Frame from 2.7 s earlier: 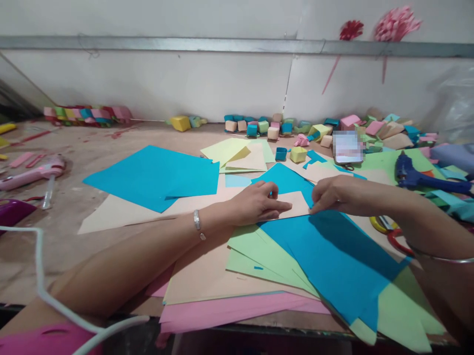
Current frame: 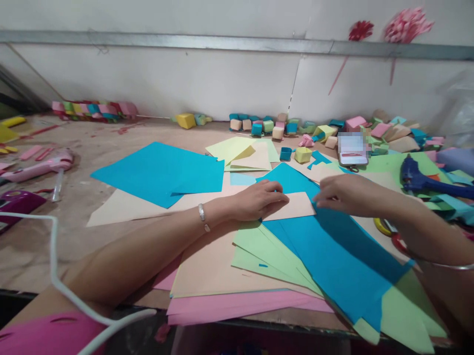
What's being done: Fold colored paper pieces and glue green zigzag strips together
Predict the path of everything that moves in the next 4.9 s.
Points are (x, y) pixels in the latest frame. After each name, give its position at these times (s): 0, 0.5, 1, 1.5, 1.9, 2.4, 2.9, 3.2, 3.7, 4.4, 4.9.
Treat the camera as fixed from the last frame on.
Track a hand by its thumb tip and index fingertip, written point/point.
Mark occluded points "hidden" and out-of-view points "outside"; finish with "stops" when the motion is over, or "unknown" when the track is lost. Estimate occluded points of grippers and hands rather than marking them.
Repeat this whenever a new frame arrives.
small peach paper square: (289, 205) (284, 202) (288, 172) (277, 189) (286, 197) (290, 200) (291, 203) stops
left hand: (282, 205)/(290, 205) (281, 195)/(283, 178) (276, 183)/(268, 154) (267, 180)/(264, 164) (279, 206)/(276, 194) (278, 212)/(285, 203) (282, 213)/(284, 210) (282, 223)/(287, 209) (278, 228)/(288, 209) (284, 228)/(287, 212) (283, 231)/(288, 211)
right hand: (315, 203)/(309, 203) (299, 203)/(289, 183) (307, 179)/(311, 184) (312, 196)/(293, 184) (303, 211)/(300, 215) (300, 213)/(307, 219) (299, 215)/(308, 220) (301, 213)/(310, 221) (301, 215)/(310, 221) (303, 217)/(311, 223) (301, 219)/(305, 225)

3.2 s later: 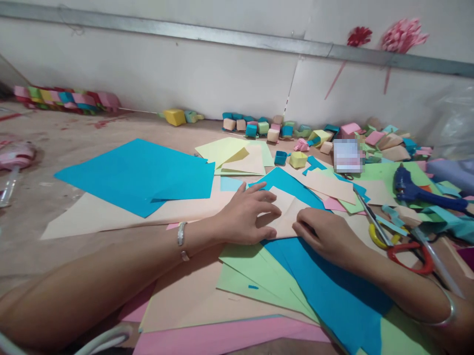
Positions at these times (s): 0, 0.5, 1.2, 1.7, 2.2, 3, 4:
left hand: (277, 235)/(282, 219) (271, 241)/(283, 219) (278, 242)/(282, 223) (277, 245)/(283, 222) (277, 241)/(283, 224) (272, 236)/(283, 223) (282, 234)/(286, 222)
right hand: (296, 224)/(306, 233) (296, 226)/(306, 233) (298, 228)/(307, 235) (297, 232)/(301, 238) (296, 242)/(301, 250) (292, 230)/(308, 240) (292, 229)/(306, 239)

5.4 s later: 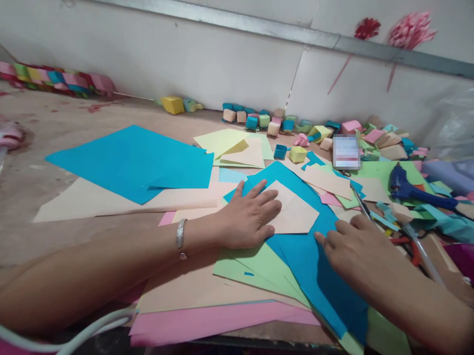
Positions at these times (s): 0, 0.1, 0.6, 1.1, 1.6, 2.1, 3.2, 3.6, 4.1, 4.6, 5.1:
small peach paper square: (288, 210) (288, 210) (285, 211) (287, 206) (285, 205) (287, 205) (281, 202) (281, 201) (282, 202) (287, 207) (286, 206)
left hand: (277, 230)/(281, 213) (276, 230)/(281, 213) (268, 222)/(282, 198) (280, 226)/(266, 225) (272, 207)/(257, 204) (285, 212)/(278, 210) (269, 243)/(297, 211) (281, 243)/(299, 211) (288, 238)/(297, 215) (274, 209)/(269, 194) (280, 223)/(269, 227)
right hand: (331, 244)/(328, 250) (333, 238)/(329, 244) (323, 230)/(302, 216) (310, 237)/(300, 236) (300, 234)/(297, 245) (296, 241)/(289, 239) (293, 221)/(299, 227) (292, 220)/(297, 225) (294, 218)/(300, 226) (292, 218)/(302, 228) (293, 218)/(304, 227)

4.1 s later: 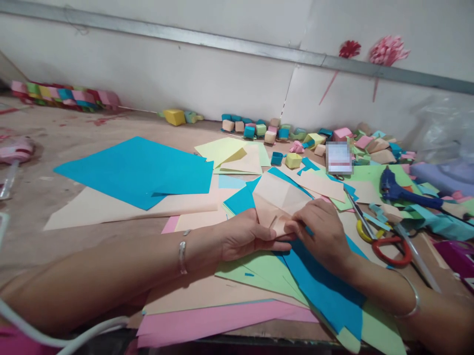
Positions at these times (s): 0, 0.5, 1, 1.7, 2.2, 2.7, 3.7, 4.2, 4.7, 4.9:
small peach paper square: (279, 205) (284, 210) (284, 210) (284, 209) (284, 209) (286, 210) (289, 211) (288, 212) (291, 215) (292, 215)
left hand: (285, 238)/(293, 217) (271, 212)/(267, 199) (278, 226)/(268, 230) (276, 228)/(268, 233) (279, 239)/(272, 239) (275, 243)/(266, 242) (279, 249)/(279, 238) (276, 241)/(271, 239) (272, 236)/(266, 237) (272, 228)/(265, 228)
right hand: (291, 220)/(297, 227) (290, 221)/(300, 230) (290, 221)/(301, 229) (289, 220)/(301, 229) (290, 222)/(300, 228) (289, 222)/(305, 224) (307, 234)/(322, 230) (306, 227)/(323, 224) (305, 211)/(298, 205) (307, 208)/(299, 209)

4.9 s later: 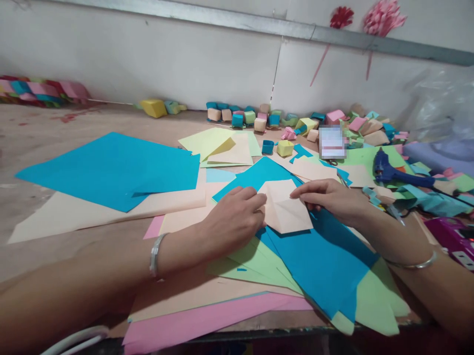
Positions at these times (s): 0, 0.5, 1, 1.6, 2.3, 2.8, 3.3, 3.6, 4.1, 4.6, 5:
small peach paper square: (284, 206) (281, 205) (278, 206) (278, 206) (278, 206) (278, 205) (280, 205) (283, 205) (284, 204) (281, 205) (270, 199)
left hand: (264, 220)/(257, 222) (271, 252)/(267, 227) (278, 265)/(268, 246) (278, 268)/(270, 249) (279, 267)/(274, 248) (273, 273)/(282, 240) (276, 271)/(285, 235) (277, 272)/(287, 236) (281, 277)/(286, 237) (284, 271)/(287, 236) (265, 226)/(274, 229)
right hand: (299, 198)/(292, 199) (303, 203)/(294, 208) (289, 217)/(298, 221) (283, 215)/(297, 215) (282, 215)/(298, 215) (282, 214)/(296, 214) (284, 223)/(299, 212) (299, 219)/(313, 209) (299, 227)/(294, 232) (298, 228)/(290, 233) (305, 193)/(284, 184)

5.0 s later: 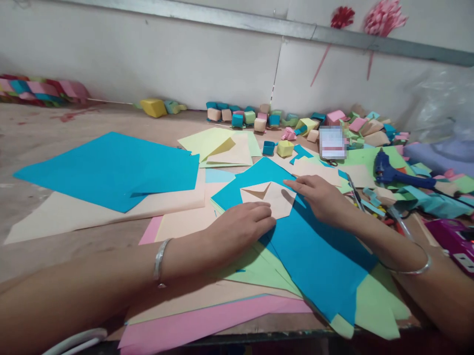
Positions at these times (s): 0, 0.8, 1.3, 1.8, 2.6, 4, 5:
left hand: (265, 226)/(273, 230) (269, 227)/(258, 215) (263, 212)/(260, 219) (265, 220)/(259, 226) (257, 230)/(260, 234) (271, 246)/(272, 228) (270, 243)/(265, 233)
right hand: (304, 193)/(284, 184) (285, 222)/(283, 212) (283, 213)/(283, 218) (282, 210)/(288, 217) (281, 209)/(290, 215) (282, 208)/(292, 210) (281, 210)/(291, 210)

